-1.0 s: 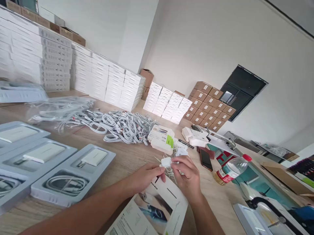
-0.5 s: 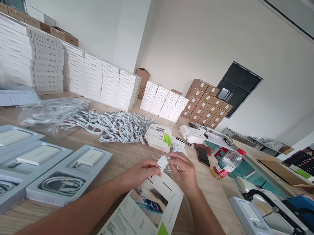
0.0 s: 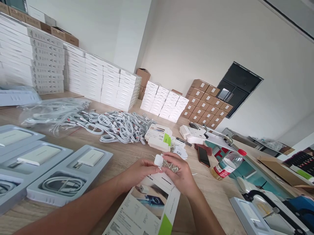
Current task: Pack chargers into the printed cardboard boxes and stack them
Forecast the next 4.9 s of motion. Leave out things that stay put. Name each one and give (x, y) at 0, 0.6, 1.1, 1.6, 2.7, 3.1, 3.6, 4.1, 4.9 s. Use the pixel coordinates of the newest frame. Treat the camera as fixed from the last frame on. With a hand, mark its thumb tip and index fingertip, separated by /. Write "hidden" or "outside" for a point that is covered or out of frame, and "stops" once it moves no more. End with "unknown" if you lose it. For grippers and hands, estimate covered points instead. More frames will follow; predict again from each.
white and green printed charger box: (146, 208) (146, 207) (146, 207) (146, 207) (147, 205) (147, 204) (145, 198) (146, 202) (148, 197)
small white hang tab: (158, 161) (158, 162) (158, 166) (155, 164) (157, 161) (158, 160) (165, 160) hidden hidden
left hand: (162, 169)/(162, 175) (160, 170)/(160, 178) (161, 176)/(159, 180) (161, 171)/(160, 177) unknown
right hand: (163, 167)/(161, 157) (162, 170)/(161, 159) (163, 170)/(161, 161) (162, 170)/(155, 163) (179, 166)/(173, 164) (163, 162)/(162, 159) (168, 163)/(166, 166) (166, 173)/(162, 176) (168, 169)/(161, 171)

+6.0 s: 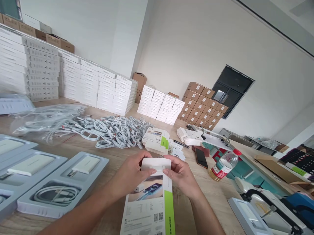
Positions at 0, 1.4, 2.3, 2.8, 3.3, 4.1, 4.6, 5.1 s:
white and green printed charger box: (149, 200) (149, 199) (148, 200) (144, 181) (149, 180) (154, 176) (150, 184) (148, 192)
left hand: (153, 168)/(151, 166) (154, 166)/(150, 166) (155, 167)/(152, 162) (143, 150)/(165, 166) (153, 160)/(162, 170) (149, 154)/(143, 141) (151, 158)/(153, 150) (153, 163)/(157, 158)
right hand: (165, 170)/(164, 157) (163, 168)/(166, 162) (165, 167)/(165, 163) (170, 157)/(173, 155) (174, 157)/(170, 158) (168, 159)/(168, 147) (176, 155)/(167, 158) (167, 161)/(166, 159)

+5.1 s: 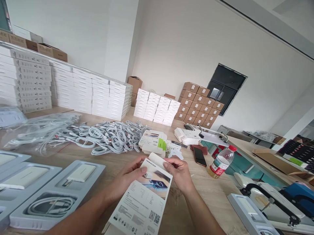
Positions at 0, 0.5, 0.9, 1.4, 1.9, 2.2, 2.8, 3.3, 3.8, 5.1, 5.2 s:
white and green printed charger box: (145, 196) (142, 196) (138, 199) (141, 198) (143, 198) (142, 201) (141, 190) (143, 201) (143, 202) (153, 189) (156, 184)
small white hang tab: hidden hidden hidden hidden hidden hidden hidden (161, 167) (162, 168) (157, 159) (151, 155)
left hand: (148, 166)/(153, 160) (149, 167)/(153, 163) (147, 168)/(149, 164) (149, 172)/(154, 164) (149, 171)/(150, 158) (149, 172)/(151, 162) (144, 160)/(145, 153) (148, 172)/(152, 163) (148, 173)/(152, 164) (150, 165)/(148, 163) (149, 165)/(148, 164)
right hand: (164, 163)/(163, 161) (162, 165)/(162, 164) (162, 168)/(162, 171) (164, 164)/(162, 163) (160, 170)/(161, 172) (160, 171)/(160, 174) (162, 166)/(155, 163) (163, 165)/(161, 171) (164, 167)/(163, 168) (175, 161)/(172, 157) (175, 159)/(171, 159)

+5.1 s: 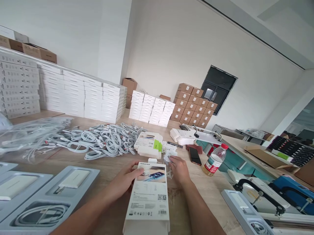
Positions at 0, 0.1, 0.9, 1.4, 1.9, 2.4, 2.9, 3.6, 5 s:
white and green printed charger box: (150, 191) (153, 186) (151, 165) (160, 169) (159, 172) (161, 173) (160, 165) (151, 189) (139, 204)
small white hang tab: (153, 161) (147, 158) (133, 156) (141, 157) (142, 162) (142, 162) (139, 160) (153, 227) hidden
white tray with charger and cable: (245, 211) (245, 211) (245, 211) (239, 206) (225, 216) (211, 193) (190, 171) hidden hidden
left hand: (146, 167)/(144, 165) (145, 167)/(144, 166) (135, 159)/(138, 164) (149, 172)/(150, 168) (149, 173)/(150, 171) (151, 171)/(152, 172) (150, 168)/(151, 162) (145, 162)/(142, 154) (145, 172)/(145, 167)
right hand: (171, 162)/(168, 158) (171, 161)/(167, 160) (190, 159)/(188, 160) (234, 193)/(228, 186) (223, 218)/(225, 198) (220, 223)/(215, 182) (184, 187)/(193, 154) (162, 163)/(164, 155) (154, 174)/(156, 174)

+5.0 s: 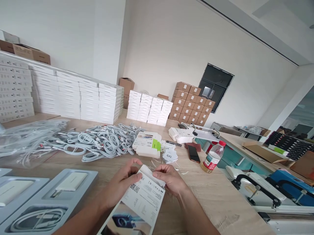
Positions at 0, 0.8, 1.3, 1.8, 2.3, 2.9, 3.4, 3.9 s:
white and green printed charger box: (137, 204) (137, 207) (137, 208) (132, 198) (153, 164) (155, 162) (154, 160) (152, 162)
small white hang tab: hidden hidden hidden hidden (139, 179) (141, 174) (140, 170) (140, 171)
left hand: (143, 172)/(144, 167) (144, 172)/(147, 170) (143, 171)/(146, 171) (135, 161)/(135, 164) (135, 155)/(138, 157) (144, 169)/(142, 180) (143, 165)/(137, 176) (141, 163)/(143, 162)
right hand: (152, 174)/(154, 173) (149, 177)/(153, 177) (152, 176)/(153, 175) (154, 170)/(149, 166) (168, 156)/(167, 152) (171, 155)/(171, 151) (170, 157)/(169, 152) (166, 159)/(165, 155)

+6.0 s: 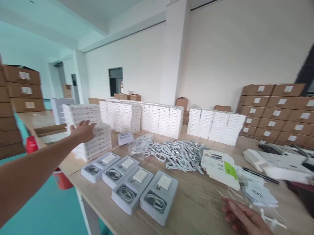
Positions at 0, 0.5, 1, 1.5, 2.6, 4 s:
white and green printed charger box: (220, 165) (220, 165) (214, 159) (228, 193) outside (235, 228)
left hand: (103, 124)/(100, 125) (222, 192)/(224, 195) (218, 194)/(218, 198) (206, 172)/(219, 180) (228, 210)/(232, 203) (223, 205)/(228, 205)
right hand: (226, 199)/(219, 199) (233, 192)/(233, 204) (222, 175)/(214, 167) (241, 216)/(230, 206) (242, 206)/(237, 207) (275, 188)/(272, 184)

